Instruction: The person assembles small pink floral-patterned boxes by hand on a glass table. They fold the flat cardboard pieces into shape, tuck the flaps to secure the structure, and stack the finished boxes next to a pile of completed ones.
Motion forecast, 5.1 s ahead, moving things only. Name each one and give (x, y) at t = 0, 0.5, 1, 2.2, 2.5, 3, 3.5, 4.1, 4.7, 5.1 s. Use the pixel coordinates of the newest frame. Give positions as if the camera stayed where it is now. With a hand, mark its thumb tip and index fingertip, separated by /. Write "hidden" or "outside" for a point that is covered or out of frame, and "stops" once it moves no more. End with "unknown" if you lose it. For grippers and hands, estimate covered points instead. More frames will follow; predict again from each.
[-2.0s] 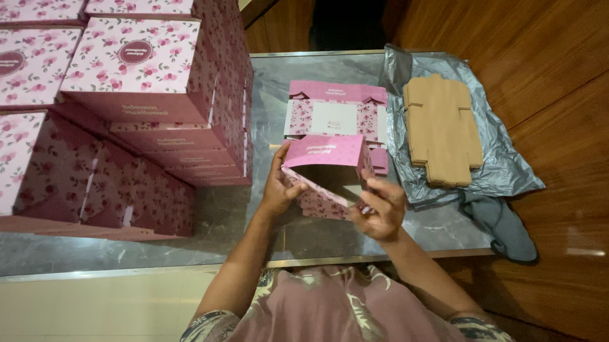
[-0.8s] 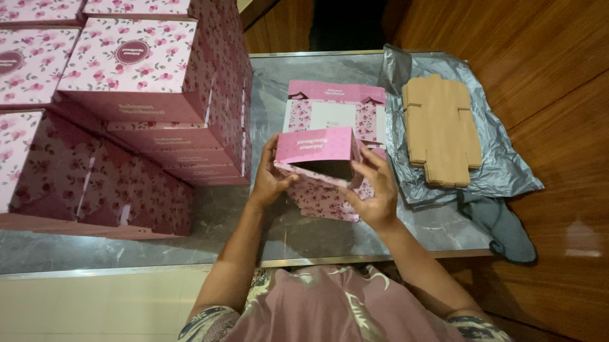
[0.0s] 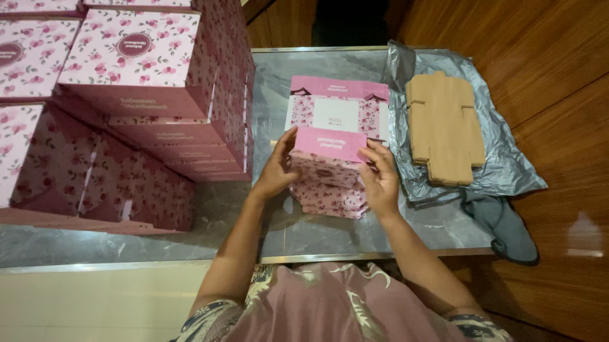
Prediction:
pink floral box: (328, 161) (329, 162) (329, 160) (271, 195) (265, 212) (250, 214) (237, 189) (227, 192) (223, 202) (215, 200)
stack of pink floral boxes: (78, 171) (78, 171) (78, 171) (78, 171) (78, 171) (78, 171) (87, 168) (75, 179) (69, 188) (60, 200)
left hand: (302, 175)/(295, 127) (304, 159)/(297, 125) (307, 158)/(299, 122) (192, 236)/(191, 226) (55, 238)/(42, 226) (34, 180)/(43, 160) (56, 184)/(55, 164) (113, 217)/(118, 197) (110, 229)/(113, 208) (108, 240)/(115, 218)
right hand: (360, 166)/(362, 149) (357, 165)/(357, 147) (357, 166)/(357, 146) (305, 166)/(302, 169) (290, 177)/(288, 181) (267, 177)/(258, 175) (268, 165)/(267, 165) (253, 199)/(259, 168) (250, 210)/(253, 175) (239, 205)/(241, 170)

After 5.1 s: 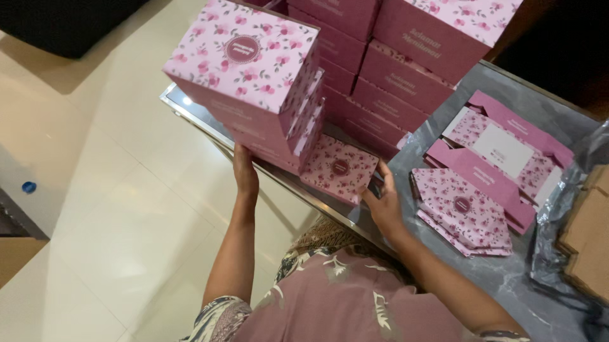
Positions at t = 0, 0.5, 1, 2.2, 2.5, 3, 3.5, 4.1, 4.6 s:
pink floral box: (339, 169) (341, 167) (347, 167) (327, 165) (306, 154) (305, 150) (310, 144) (307, 153) (307, 153)
stack of pink floral boxes: (257, 100) (271, 85) (277, 80) (249, 80) (226, 67) (227, 74) stops
flat pink floral cardboard box blank: (483, 174) (483, 174) (483, 174) (483, 174) (483, 174) (483, 174) (483, 174) (483, 174) (473, 199)
left hand: (239, 147)/(249, 133) (244, 129)/(245, 108) (247, 129)/(239, 108) (228, 127)/(237, 113) (207, 108)/(220, 95) (204, 115)/(194, 106) (279, 163)/(265, 147) (358, 208)/(336, 175) (369, 210)/(352, 181)
right hand: (358, 187)/(377, 158) (363, 188)/(382, 161) (356, 204)/(372, 171) (341, 204)/(346, 174) (324, 195)/(324, 167) (323, 192)/(324, 164) (328, 185)/(331, 157) (427, 237)/(441, 216) (433, 260)/(437, 239)

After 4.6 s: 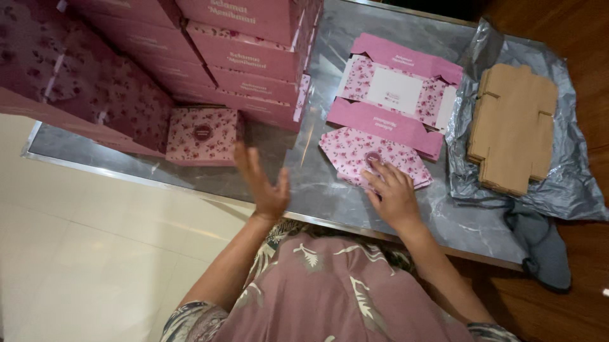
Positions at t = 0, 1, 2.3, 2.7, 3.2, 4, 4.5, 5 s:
flat pink floral cardboard box blank: (385, 121) (415, 84) (430, 111) (403, 109) (397, 105) (391, 126) (386, 127) (386, 131)
left hand: (286, 168)/(254, 146) (364, 144)/(343, 103) (366, 178)/(374, 170) (358, 177)/(356, 174) (360, 168)/(362, 160) (346, 190)/(354, 166) (347, 147)/(340, 114) (336, 130)/(321, 103)
right hand: (368, 191)/(364, 170) (437, 151)/(435, 151) (393, 190)/(387, 185) (390, 202)/(388, 194) (355, 202)/(365, 165) (414, 111)/(424, 88) (406, 77)/(413, 46) (400, 117)/(415, 86)

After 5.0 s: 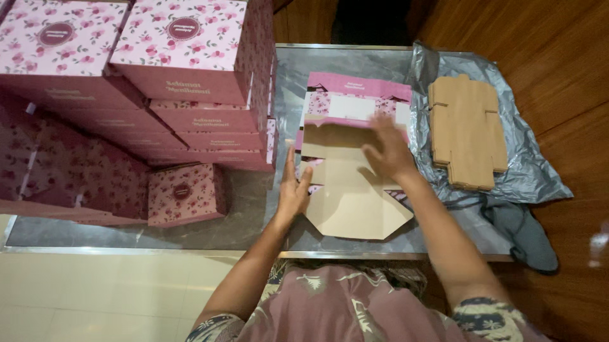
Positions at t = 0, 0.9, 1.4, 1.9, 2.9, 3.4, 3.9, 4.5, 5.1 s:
flat pink floral cardboard box blank: (352, 166) (351, 166) (353, 164) (356, 154) (364, 151) (374, 140) (375, 145) (368, 154) (369, 151)
left hand: (309, 170)/(291, 148) (335, 173)/(320, 144) (336, 184)/(330, 149) (328, 177)/(304, 142) (304, 164)/(271, 145) (305, 158)/(295, 134) (316, 195)/(309, 173) (314, 165)/(306, 143) (317, 201)/(322, 173)
right hand: (366, 147)/(371, 119) (395, 163)/(391, 139) (390, 167)/(407, 145) (350, 235)/(350, 202) (405, 191)/(403, 189) (414, 189)/(413, 171) (356, 174)/(352, 166) (339, 164)/(335, 147) (360, 186)/(366, 165)

